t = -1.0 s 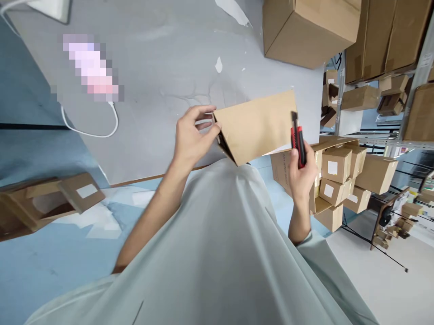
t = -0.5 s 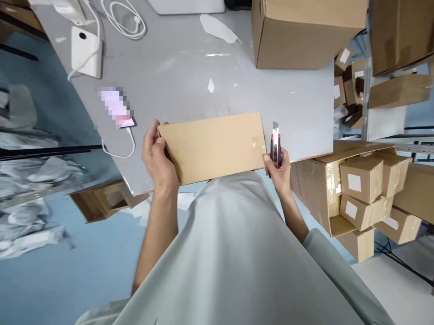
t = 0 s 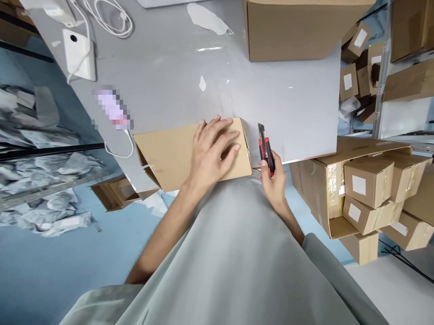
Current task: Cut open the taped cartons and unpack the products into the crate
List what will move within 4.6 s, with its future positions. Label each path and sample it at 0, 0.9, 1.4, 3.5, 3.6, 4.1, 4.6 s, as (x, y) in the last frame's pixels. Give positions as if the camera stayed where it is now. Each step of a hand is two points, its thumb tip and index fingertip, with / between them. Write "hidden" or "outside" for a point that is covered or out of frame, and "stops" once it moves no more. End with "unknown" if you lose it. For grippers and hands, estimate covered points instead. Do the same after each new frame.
long brown carton with packing wrap: (190, 155) (188, 156) (188, 156) (197, 149) (197, 149) (187, 155) (188, 154)
red and black utility knife: (266, 151) (253, 169) (250, 161) (272, 136) (269, 139) (256, 154) (256, 154)
right hand: (262, 163)/(263, 150) (250, 184)/(257, 163) (251, 184)/(253, 157) (263, 137)/(270, 142) (263, 136)/(269, 143) (235, 137)/(236, 127) (216, 143)/(210, 134)

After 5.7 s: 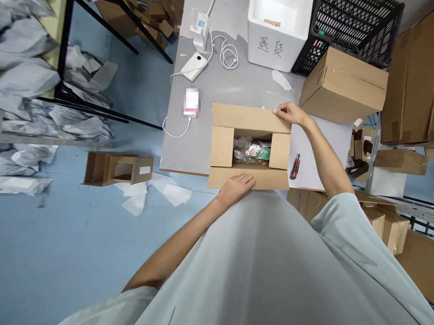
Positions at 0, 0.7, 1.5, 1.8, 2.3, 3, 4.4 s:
long brown carton with packing wrap: (251, 148) (250, 149) (255, 148) (254, 147) (255, 148) (228, 130) (228, 130)
green and pink product box: (262, 153) (262, 153) (270, 154) (263, 154) (268, 154) (266, 154) (234, 135)
left hand: (252, 185)/(251, 189) (236, 169)/(228, 165) (261, 162)/(271, 154) (250, 159)/(246, 158) (258, 153)/(259, 149) (247, 155)/(261, 132) (230, 108)/(214, 85)
right hand: (269, 110)/(281, 116) (276, 171)/(280, 169) (281, 170)/(280, 169) (280, 169)/(278, 168) (279, 166)/(277, 167) (277, 169)/(276, 142) (239, 177)/(261, 147)

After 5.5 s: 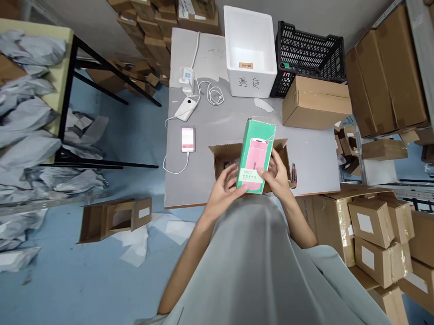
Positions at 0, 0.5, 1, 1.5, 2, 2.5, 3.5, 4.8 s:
green and pink product box: (256, 156) (246, 157) (254, 167) (255, 156) (256, 165) (259, 157) (255, 168) (256, 167)
left hand: (251, 187)/(241, 166) (253, 183)/(235, 165) (254, 196)/(247, 174) (256, 187)/(236, 167) (257, 198)/(246, 173) (257, 194)/(242, 168) (251, 200)/(243, 175) (250, 194)/(243, 179)
right hand: (254, 169)/(265, 141) (253, 173)/(265, 144) (257, 181)/(262, 148) (250, 179)/(270, 144) (258, 184)/(259, 150) (256, 176)/(268, 142) (258, 185)/(259, 148) (275, 162)/(281, 130)

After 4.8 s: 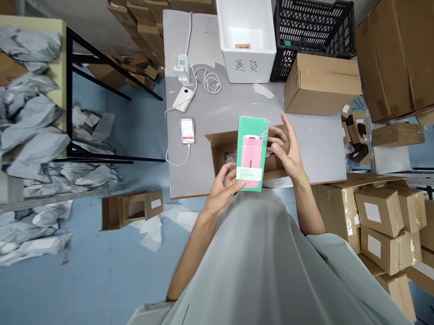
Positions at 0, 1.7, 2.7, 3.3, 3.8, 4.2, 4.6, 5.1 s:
long brown carton with packing wrap: (229, 153) (229, 153) (229, 153) (229, 153) (229, 153) (229, 153) (229, 153) (252, 151)
green and pink product box: (252, 153) (273, 142) (292, 149) (320, 28) (296, 11) (293, 21) (290, 25) (290, 25)
left hand: (245, 181)/(240, 166) (238, 162)/(244, 153) (279, 168)/(269, 159) (317, 44)/(299, 47) (299, 18)/(292, 21) unknown

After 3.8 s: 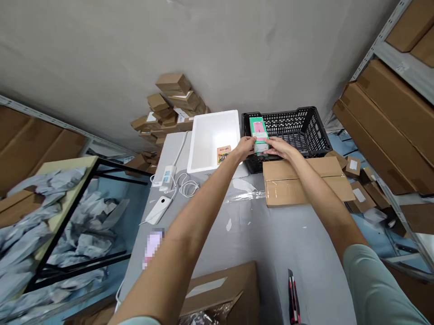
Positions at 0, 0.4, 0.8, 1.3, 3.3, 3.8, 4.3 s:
long brown carton with packing wrap: (218, 296) (218, 296) (218, 296) outside outside outside outside
green and pink product box: (258, 134) (259, 140) (263, 141) stops
right hand: (263, 140)/(262, 141) (260, 144)/(259, 144) (286, 218)/(280, 210) outside unknown

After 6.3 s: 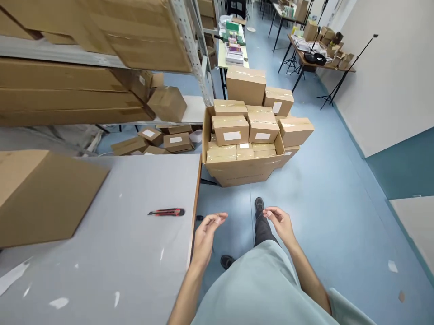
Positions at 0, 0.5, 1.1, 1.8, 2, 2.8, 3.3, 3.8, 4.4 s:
taped brown carton: (296, 131) (296, 131) (296, 131) (289, 132) (290, 134) (294, 118) (160, 189) (125, 258) (141, 281)
left hand: (221, 218)/(220, 223) (252, 148)/(249, 155) (249, 120)/(247, 130) (291, 130)/(291, 131) (296, 127)/(293, 129) (295, 107)/(282, 107) (170, 202)/(137, 221) (119, 278)/(105, 285) (230, 167)/(230, 170)
right hand: (267, 210)/(264, 210) (267, 134)/(264, 139) (270, 117)/(267, 120) (288, 120)/(289, 120) (288, 121)/(289, 122) (300, 103)/(295, 100) unknown

